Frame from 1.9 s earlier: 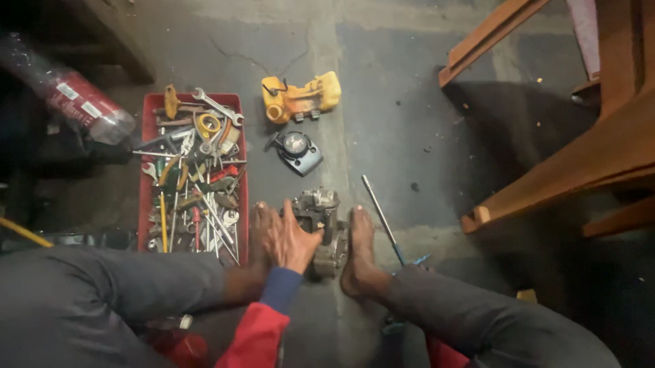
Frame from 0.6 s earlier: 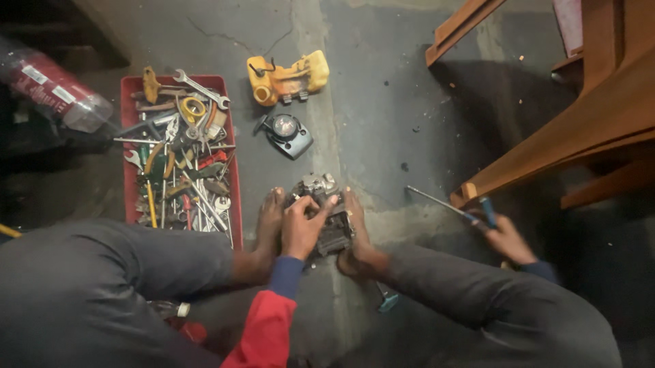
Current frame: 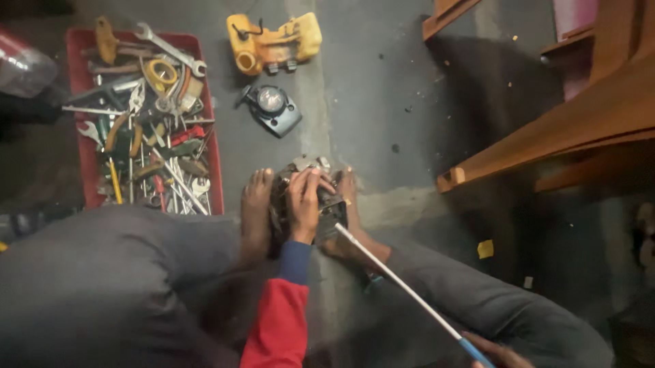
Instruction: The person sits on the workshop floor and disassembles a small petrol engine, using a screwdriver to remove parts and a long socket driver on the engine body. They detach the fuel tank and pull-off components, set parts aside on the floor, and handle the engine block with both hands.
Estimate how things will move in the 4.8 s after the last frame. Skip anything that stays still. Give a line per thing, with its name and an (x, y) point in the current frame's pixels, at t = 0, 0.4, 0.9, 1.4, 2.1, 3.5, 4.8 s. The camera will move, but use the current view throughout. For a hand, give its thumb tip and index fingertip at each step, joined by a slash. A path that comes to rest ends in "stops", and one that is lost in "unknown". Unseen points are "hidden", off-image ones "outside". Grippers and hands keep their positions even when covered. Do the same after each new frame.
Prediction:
long blue T-handle socket driver: (425, 305) (429, 298) (419, 299) (413, 291) (424, 293) (398, 293) (379, 294)
left hand: (315, 171)/(328, 187) (312, 167)/(330, 179) (321, 169)/(331, 180) (327, 169)/(348, 191) (342, 172)/(350, 188) (375, 314)/(407, 297) (371, 289)/(369, 275)
right hand: (477, 341)/(476, 320) (456, 330)/(454, 313) (446, 324)/(443, 307) (437, 322)/(435, 302) (441, 318)/(439, 301) (464, 329)/(475, 295) (330, 210)/(333, 179)

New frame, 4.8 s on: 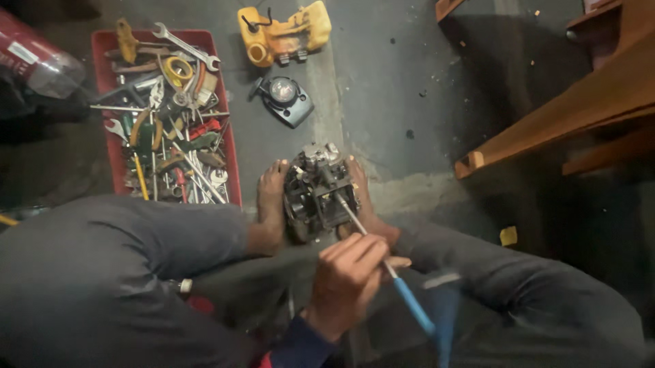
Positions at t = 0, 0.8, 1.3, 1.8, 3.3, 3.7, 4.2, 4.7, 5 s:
long blue T-handle socket driver: (394, 276) (402, 277) (402, 269) (391, 260) (409, 270) (400, 286) (417, 278) (406, 295) (412, 301)
left hand: (385, 270)/(383, 256) (399, 270)/(404, 265) (392, 268)/(404, 261) (387, 263)/(397, 251) (381, 273)/(397, 244) (404, 267)/(392, 250) (386, 269)/(394, 250) (409, 268)/(390, 263) (425, 274)/(394, 275)
right hand: (344, 196)/(347, 165) (411, 263)/(398, 234) (480, 334)/(475, 303) (476, 339)/(473, 319) (544, 331)/(562, 327) (554, 328)/(567, 326) (589, 319)/(608, 313) (563, 310)/(562, 300) (603, 311)/(587, 294)

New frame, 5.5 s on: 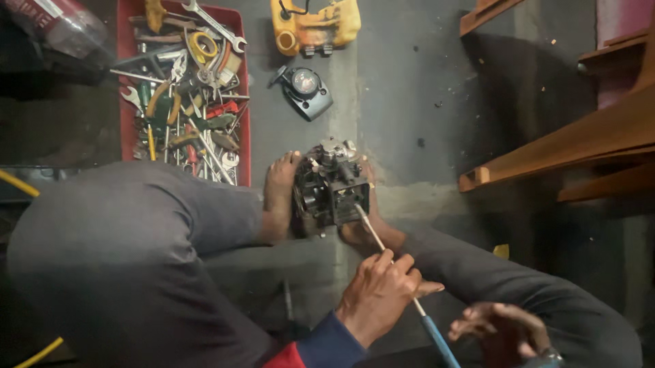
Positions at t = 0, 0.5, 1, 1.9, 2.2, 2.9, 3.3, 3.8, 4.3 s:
long blue T-handle socket driver: (421, 310) (413, 306) (410, 304) (393, 310) (387, 315) (393, 304) (397, 301) (385, 293) (389, 294)
left hand: (432, 289)/(404, 287) (425, 283)/(403, 283) (422, 279)/(397, 279) (393, 285)/(388, 278) (378, 278)/(380, 265) (378, 278)/(379, 264) (394, 265)/(386, 260) (366, 288)/(379, 249) (376, 294)/(389, 265)
right hand: (525, 336)/(499, 306) (499, 357)/(483, 352) (499, 359)/(484, 355) (432, 354)/(418, 320) (416, 354)/(392, 327) (466, 345)/(453, 341) (417, 338)/(418, 302) (417, 341)/(413, 306) (341, 187)/(334, 175)

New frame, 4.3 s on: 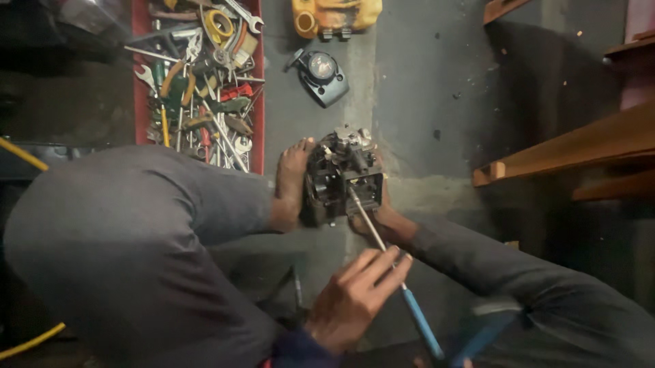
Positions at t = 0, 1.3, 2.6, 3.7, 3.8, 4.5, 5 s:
long blue T-handle socket driver: (403, 286) (396, 294) (396, 292) (363, 274) (355, 279) (364, 286) (373, 281)
left hand: (389, 286)/(405, 257) (385, 279)/(390, 264) (368, 284)/(393, 258) (354, 259)/(363, 242) (361, 258)/(359, 242) (353, 258)/(357, 244) (345, 270)/(374, 238)
right hand: (355, 176)/(348, 165) (378, 147)/(356, 148) (381, 148)/(360, 149) stops

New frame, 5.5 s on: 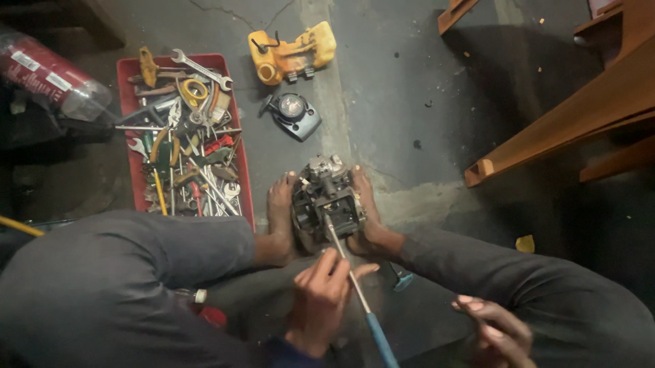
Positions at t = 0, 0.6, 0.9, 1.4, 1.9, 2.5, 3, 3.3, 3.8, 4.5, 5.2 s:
long blue T-handle socket driver: (366, 309) (398, 314) (422, 313) (426, 312) (471, 296) (554, 234) (566, 213) (553, 218) (526, 274) (541, 300) (545, 292)
black air filter housing: (340, 213) (340, 213) (340, 213) (341, 214) (342, 211) (340, 211) (340, 211) (339, 189) (331, 111) (340, 93) (341, 90)
left hand: (361, 272)/(349, 268) (336, 262)/(328, 238) (326, 244)/(315, 221) (324, 223)/(321, 216) (346, 226)/(336, 204) (340, 239)/(337, 188) (343, 243)/(340, 189) (343, 211)/(327, 154) (327, 123)/(343, 96) (324, 111)/(355, 87) (332, 122)/(348, 76)
right hand: (358, 170)/(342, 175) (353, 186)/(348, 178) (371, 204)/(355, 200) (467, 346)/(457, 336) (522, 341)/(513, 318) (357, 176)/(361, 161) (354, 185)/(359, 166) (351, 182)/(353, 167) (544, 257)/(551, 243) (524, 289)/(530, 276) (537, 290)/(541, 276)

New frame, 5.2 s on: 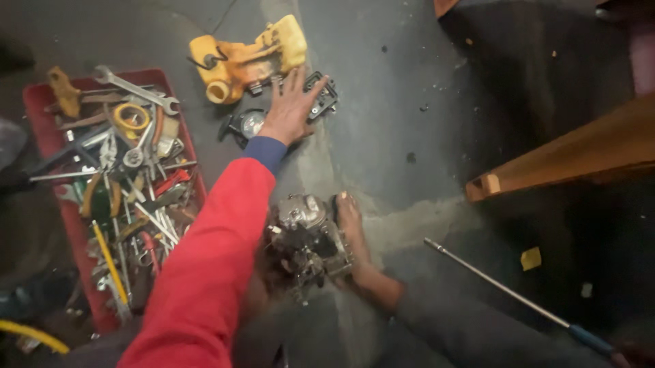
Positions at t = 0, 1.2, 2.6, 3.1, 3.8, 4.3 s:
long blue T-handle socket driver: (553, 318) (533, 288) (522, 284) (424, 266) (419, 277) (419, 277)
small teal T-handle driver: (397, 325) (397, 325) (397, 325) (397, 325) (498, 298) (592, 273)
left hand: (311, 131)/(326, 78) (345, 263)/(355, 247) (320, 196)/(312, 178) (327, 194)/(313, 179) (334, 193)/(316, 181) (339, 189)/(322, 176)
right hand: (547, 330)/(552, 311) (581, 323)/(588, 301) (413, 221)/(403, 215) (347, 203)/(329, 199) (349, 208)/(331, 202) (377, 271)/(366, 253)

